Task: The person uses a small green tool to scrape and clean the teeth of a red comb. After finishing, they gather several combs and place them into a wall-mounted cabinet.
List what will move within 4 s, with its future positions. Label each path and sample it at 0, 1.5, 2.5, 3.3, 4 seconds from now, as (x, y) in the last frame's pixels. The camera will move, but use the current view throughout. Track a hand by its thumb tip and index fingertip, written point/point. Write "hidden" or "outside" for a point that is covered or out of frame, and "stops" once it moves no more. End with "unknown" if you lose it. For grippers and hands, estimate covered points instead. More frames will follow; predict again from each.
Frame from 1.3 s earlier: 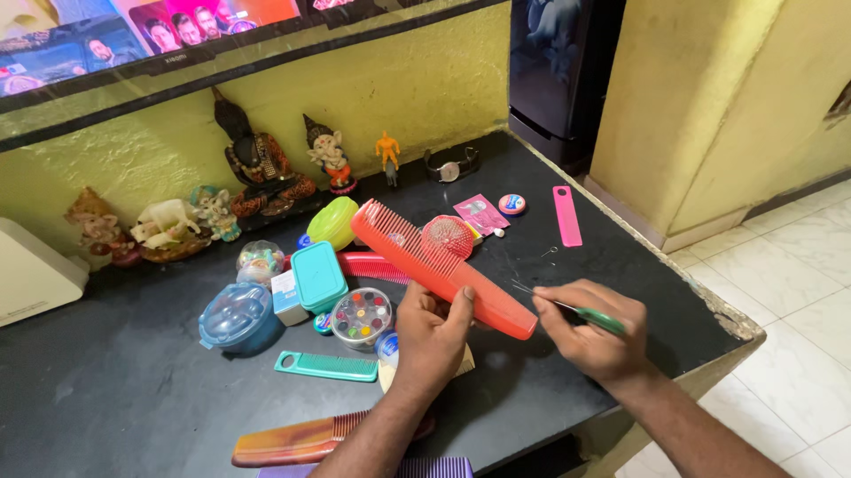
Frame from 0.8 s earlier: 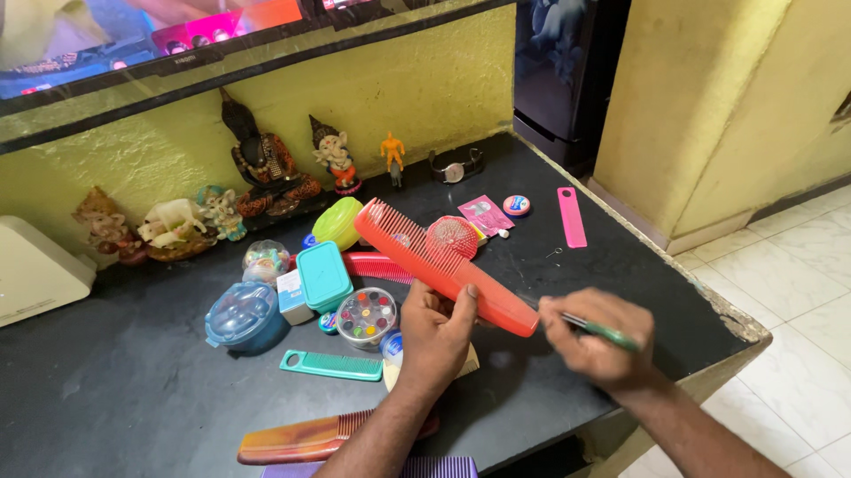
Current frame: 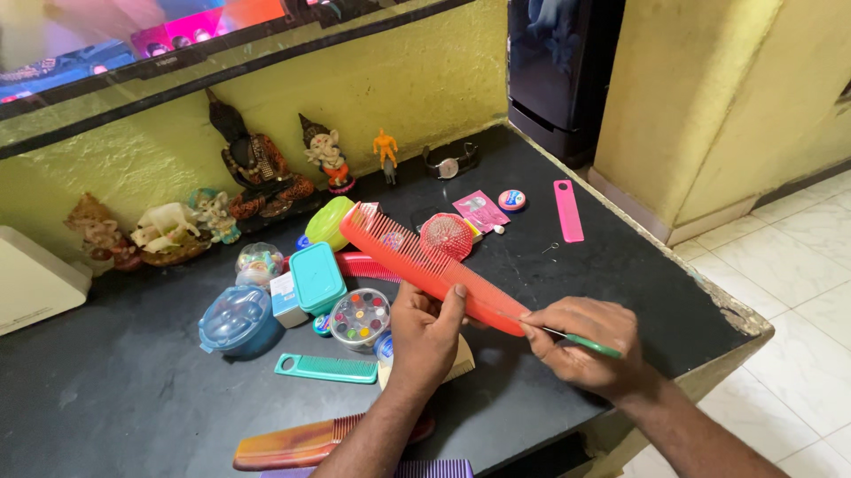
large coral-red comb: (436, 271) (469, 273) (466, 273) (455, 263) (452, 263)
small green-handled scissors: (568, 337) (545, 358) (553, 347) (576, 346) (566, 349)
left hand: (461, 287)/(455, 276) (479, 293)/(481, 274) (478, 297)/(484, 280) (474, 290)/(472, 267) (474, 289)/(470, 263)
right hand: (528, 324)/(532, 320) (520, 351)/(517, 342) (528, 344)/(527, 337) (535, 330)/(539, 325) (525, 332)/(531, 329)

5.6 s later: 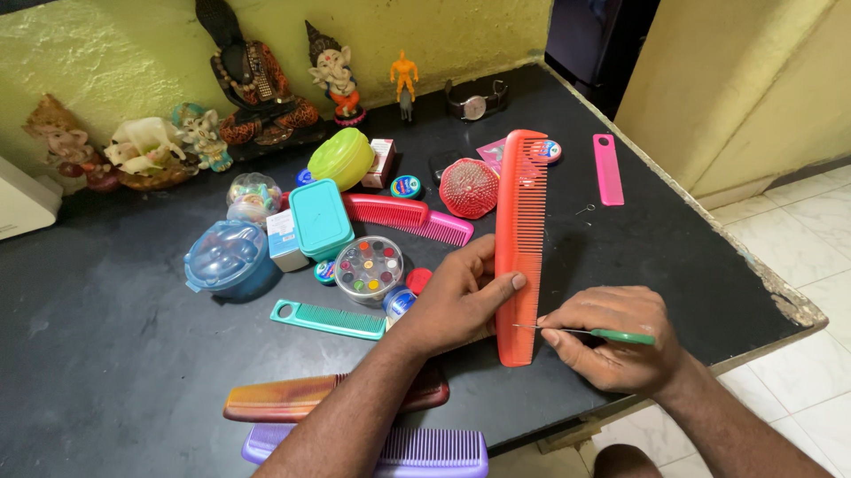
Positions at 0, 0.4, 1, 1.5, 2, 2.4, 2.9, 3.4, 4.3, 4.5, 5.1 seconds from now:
small green-handled scissors: (588, 332) (576, 352) (585, 338) (578, 343) (614, 350) (584, 345) (572, 346) (581, 348) (604, 353) (590, 349) (581, 344)
right hand: (548, 331)/(549, 326) (552, 337)/(551, 334) (547, 337)/(549, 330) (542, 339)/(547, 333) (567, 335)/(573, 332) (544, 342)/(548, 333) (552, 340)/(549, 328) (544, 342)/(545, 335) (558, 342)/(561, 333) (549, 340)/(551, 329) (557, 338)/(556, 329)

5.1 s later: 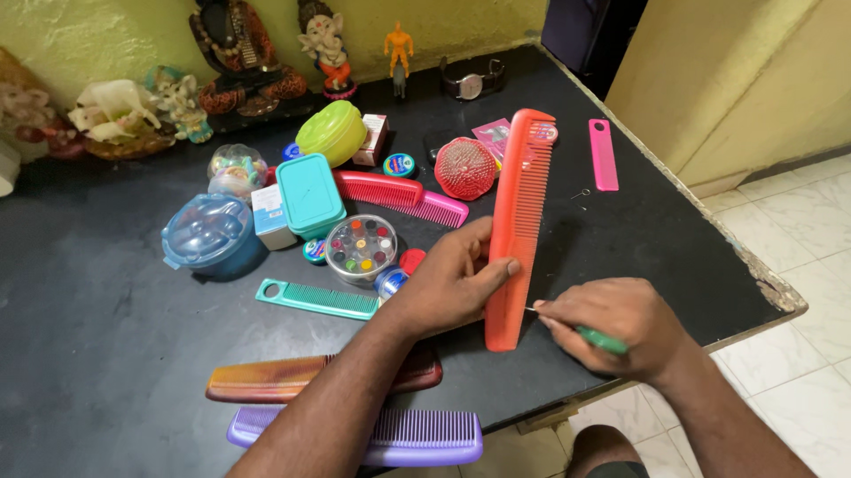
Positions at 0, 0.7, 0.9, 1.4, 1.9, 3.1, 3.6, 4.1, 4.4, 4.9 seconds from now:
small green-handled scissors: (576, 328) (582, 334) (579, 333) (603, 332) (580, 332) (578, 334) (600, 336) (577, 333) (573, 334) (606, 332)
right hand: (552, 322)/(552, 313) (543, 329)/(545, 318) (543, 327)/(544, 318) (557, 322)/(564, 317) (542, 327)/(541, 316) (541, 327)/(539, 316) (554, 323)/(554, 315) (539, 329)/(538, 318) (537, 330)/(536, 319) (561, 322)/(560, 312)

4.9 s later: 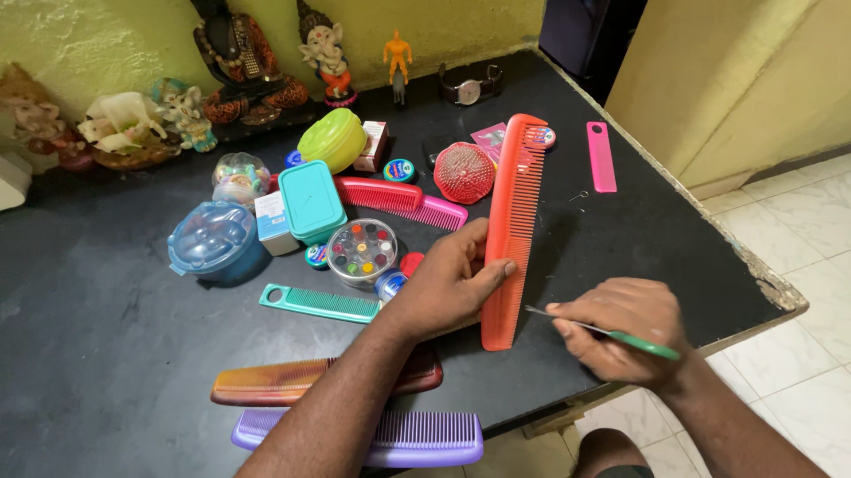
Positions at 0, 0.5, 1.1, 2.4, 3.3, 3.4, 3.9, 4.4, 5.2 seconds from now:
small green-handled scissors: (604, 332) (573, 336) (577, 334) (570, 341) (569, 343) (569, 343) (587, 345) (580, 346) (576, 347)
right hand: (559, 322)/(558, 311) (535, 334)/(533, 321) (548, 325)/(546, 317) (534, 337)/(530, 325) (530, 336)/(528, 326) (529, 335)/(527, 326) (541, 338)/(541, 326) (539, 338)/(537, 329) (537, 340)/(532, 331)

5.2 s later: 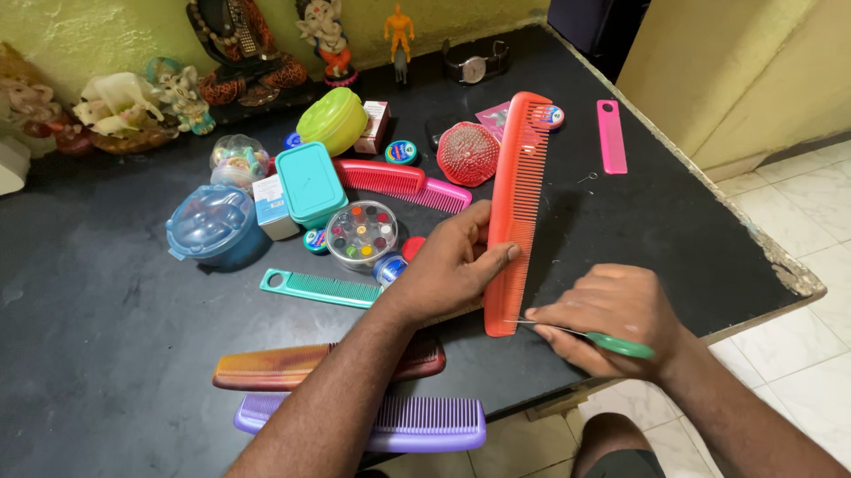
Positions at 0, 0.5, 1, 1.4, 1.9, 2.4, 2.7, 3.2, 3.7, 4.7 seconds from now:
small green-handled scissors: (582, 335) (568, 332) (579, 338) (567, 334) (571, 335) (571, 337) (568, 334) (598, 322) (586, 326) (598, 312)
right hand: (543, 327)/(538, 318) (534, 325)/(530, 318) (539, 328)/(533, 319) (535, 325)/(533, 317) (535, 327)/(529, 319) (537, 329)/(531, 320) (535, 328)/(529, 319) (552, 309)/(550, 298) (553, 302)/(550, 294) (556, 298)/(557, 293)

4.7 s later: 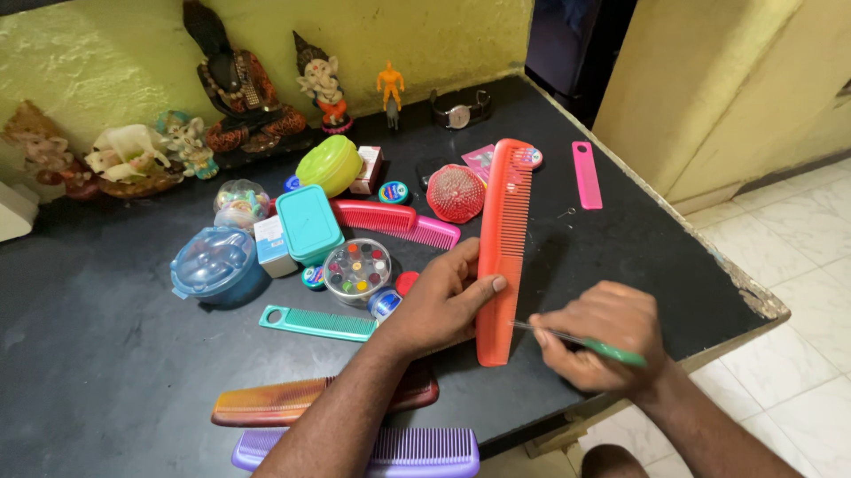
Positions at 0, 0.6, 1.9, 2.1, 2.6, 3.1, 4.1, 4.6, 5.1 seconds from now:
large coral-red comb: (503, 252) (501, 249) (473, 237) (469, 233) (485, 290) (497, 297) (535, 286) (610, 241) (572, 295)
small green-handled scissors: (578, 340) (562, 335) (617, 294) (600, 307) (667, 277) (658, 307) (639, 292) (701, 293) (726, 286)
left hand: (503, 280)/(512, 258) (501, 279)/(510, 253) (496, 265)/(493, 244) (501, 263)/(496, 243) (495, 276)/(500, 245) (509, 276)/(504, 246) (499, 278)/(499, 266) (473, 235)/(450, 188) (500, 271)/(510, 260)
right hand: (539, 327)/(539, 323) (530, 329)/(527, 316) (570, 277)/(572, 269) (552, 288)/(557, 282) (619, 255)/(614, 230) (595, 280)/(598, 272) (610, 295)/(584, 292) (643, 320)/(666, 313) (637, 324)/(667, 307)

